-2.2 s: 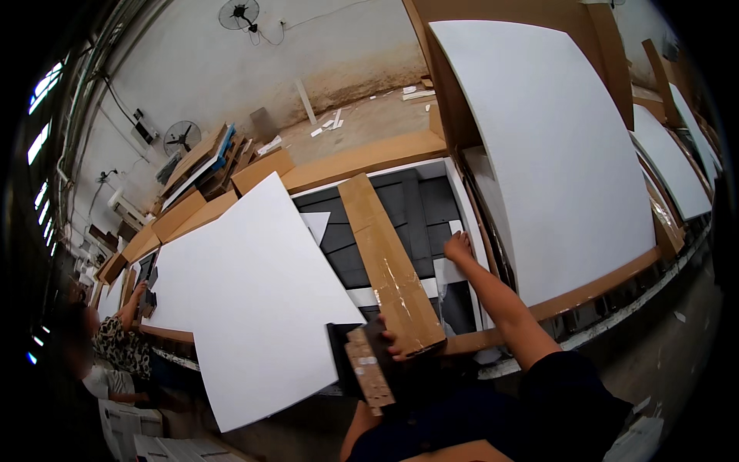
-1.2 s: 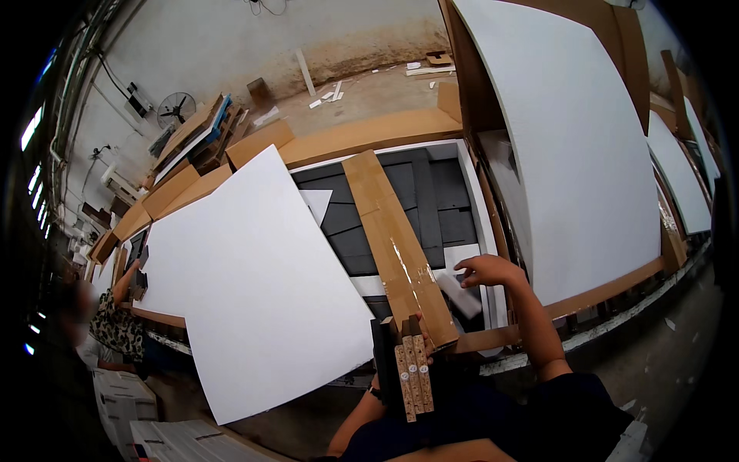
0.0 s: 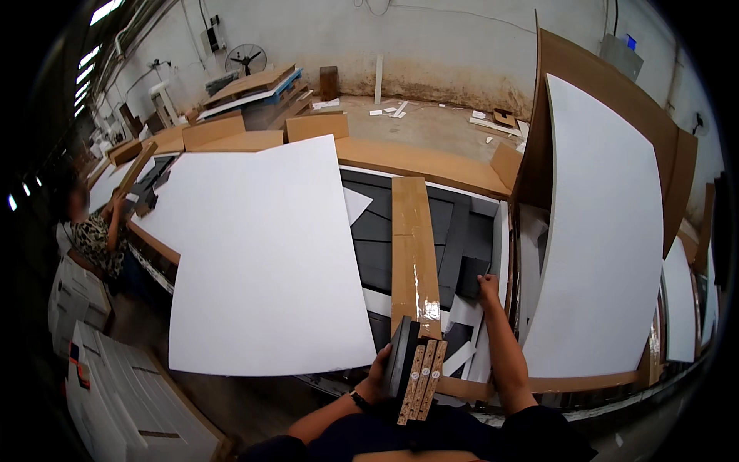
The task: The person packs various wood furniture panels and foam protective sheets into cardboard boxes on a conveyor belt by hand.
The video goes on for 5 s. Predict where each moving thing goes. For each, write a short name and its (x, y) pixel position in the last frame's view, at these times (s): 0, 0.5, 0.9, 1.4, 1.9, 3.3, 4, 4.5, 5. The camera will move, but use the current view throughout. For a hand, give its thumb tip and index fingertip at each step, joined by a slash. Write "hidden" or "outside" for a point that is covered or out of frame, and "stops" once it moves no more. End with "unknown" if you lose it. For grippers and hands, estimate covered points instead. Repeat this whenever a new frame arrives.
stack of small dark wood panels: (415, 372) (429, 372) (368, 391) (241, 415) (201, 408) (143, 345) (147, 274) (142, 263) (138, 264)
small black square panel: (472, 277) (489, 240) (384, 371) (241, 402) hidden hidden hidden hidden hidden
large white foam sheet: (266, 260) (266, 260) (266, 260) (266, 260) (275, 241) (334, 229) stops
large white foam sheet with broken edge: (164, 208) (164, 208) (164, 208) (164, 208) (164, 208) (164, 208) (168, 199) (172, 194) (189, 196)
left hand: (387, 345)/(424, 348) (399, 348)/(428, 350) (322, 365)/(366, 351) (228, 399)/(238, 389) (193, 393)/(204, 386) (146, 333)/(147, 324) (148, 265)/(154, 263) (150, 254)/(150, 251) (142, 254)/(145, 249)
right hand: (478, 275)/(479, 281) (506, 255)/(516, 248) (433, 356)/(438, 331) (309, 370)/(306, 374) (317, 366)/(322, 352) (235, 231)/(251, 219) (257, 221)/(269, 226) (259, 216)/(270, 219) (280, 215)/(293, 226)

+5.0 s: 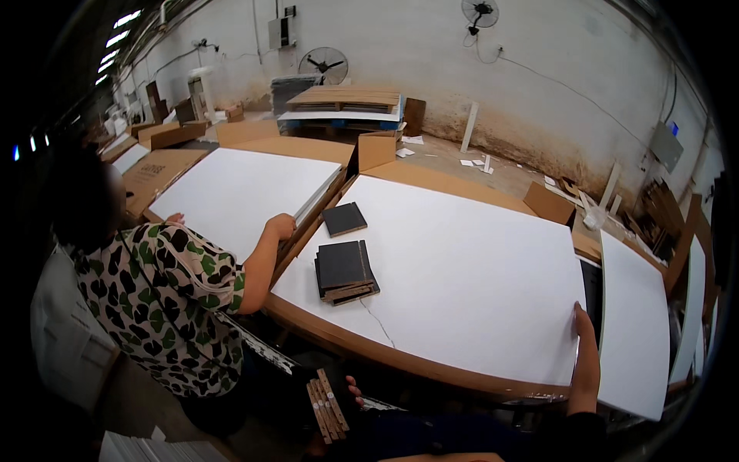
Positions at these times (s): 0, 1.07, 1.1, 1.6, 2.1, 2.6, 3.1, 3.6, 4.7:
stack of small dark wood panels: (328, 404) (354, 375) (352, 367) (336, 348) (331, 347) (332, 413) (327, 415) (340, 366) (418, 416)
large white foam sheet with broken edge: (456, 277) (477, 286) (479, 288) (476, 310) (506, 334) (533, 336) (514, 359) (492, 353) (486, 318)
left hand: (323, 380)/(346, 376) (333, 355)/(355, 353) (332, 352)/(354, 349) (333, 335)/(361, 329) (330, 343)/(360, 337) (346, 412)/(370, 402) (322, 427)/(344, 417) (305, 377)/(330, 369) (416, 404)/(438, 389)
right hand: (571, 312)/(571, 320) (589, 337)/(585, 345) (589, 341)/(584, 349) (577, 382)/(567, 384) (562, 389)/(558, 389) (550, 392)/(546, 388) (532, 417)/(531, 411) (503, 423)/(505, 418) (550, 318)/(549, 321)

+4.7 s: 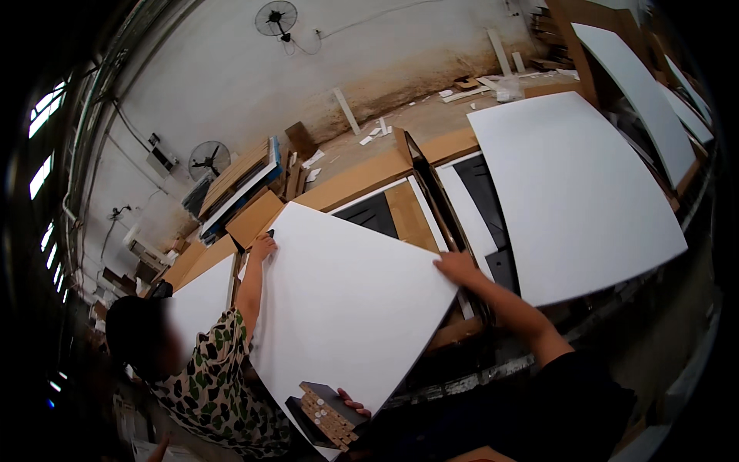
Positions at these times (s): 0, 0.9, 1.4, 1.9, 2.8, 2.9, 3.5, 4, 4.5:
stack of small dark wood panels: (327, 416) (380, 388) (382, 392) (392, 379) (314, 402) (313, 412) (335, 426) (339, 439) (345, 441)
large white foam sheet with broken edge: (341, 318) (328, 321) (328, 321) (328, 321) (328, 321) (328, 321) (320, 332) (358, 290) (337, 303)
long taped cardboard box: (416, 231) (416, 231) (416, 231) (416, 231) (414, 240) (409, 257) stops
left hand: (323, 407)/(332, 390) (368, 379)/(389, 363) (360, 391)/(383, 375) (371, 378)/(392, 368) (303, 392)/(323, 373) (303, 402)/(321, 383) (320, 430)/(343, 411) (329, 436)/(340, 419) (334, 440)/(343, 423)
right hand: (441, 262)/(449, 261) (451, 328)/(432, 302) (447, 328)/(426, 302) (443, 322)/(430, 303) (450, 191)/(451, 178) (433, 201)/(432, 187) (434, 312)/(438, 295) (469, 284)/(471, 270) (434, 313)/(431, 294)

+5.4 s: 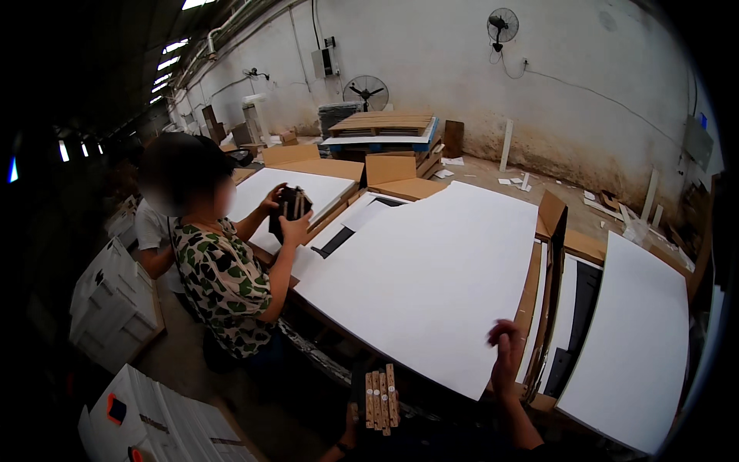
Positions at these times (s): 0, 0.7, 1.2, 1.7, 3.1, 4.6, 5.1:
stack of small dark wood panels: (376, 400) (413, 397) (420, 413) (399, 418) (458, 341) (371, 360) (361, 362)
long taped cardboard box: (529, 295) (529, 295) (529, 295) (529, 295) (529, 295) (517, 327) (450, 294)
left hand: (353, 391)/(389, 388) (419, 390)/(451, 379) (438, 404)/(471, 399) (398, 389)/(426, 379) (444, 331)/(461, 334) (372, 339)/(399, 338) (366, 319)/(394, 315)
right hand: (497, 343)/(495, 332) (414, 418)/(406, 413) (437, 409)/(429, 403) (482, 337)/(492, 321) (493, 379)/(496, 345) (529, 330)/(539, 310) (461, 311)/(471, 295)

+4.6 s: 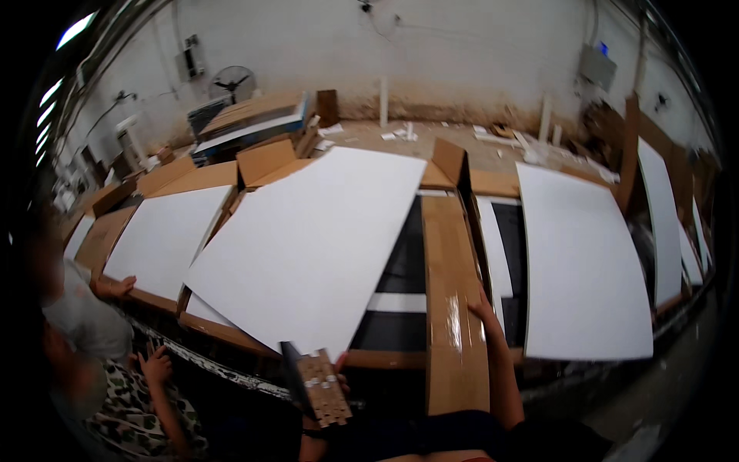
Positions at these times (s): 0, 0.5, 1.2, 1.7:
stack of small dark wood panels: (316, 386) (306, 400) (308, 349) (312, 356)
long taped cardboard box: (454, 303) (365, 285) (372, 276) (372, 276)
left hand: (306, 364)/(332, 353) (290, 355)/(316, 339) (301, 337)/(325, 322) (308, 342)/(330, 329)
right hand: (469, 305)/(471, 277) (385, 300)/(390, 278) (439, 260)/(445, 250) (436, 260)/(441, 253)

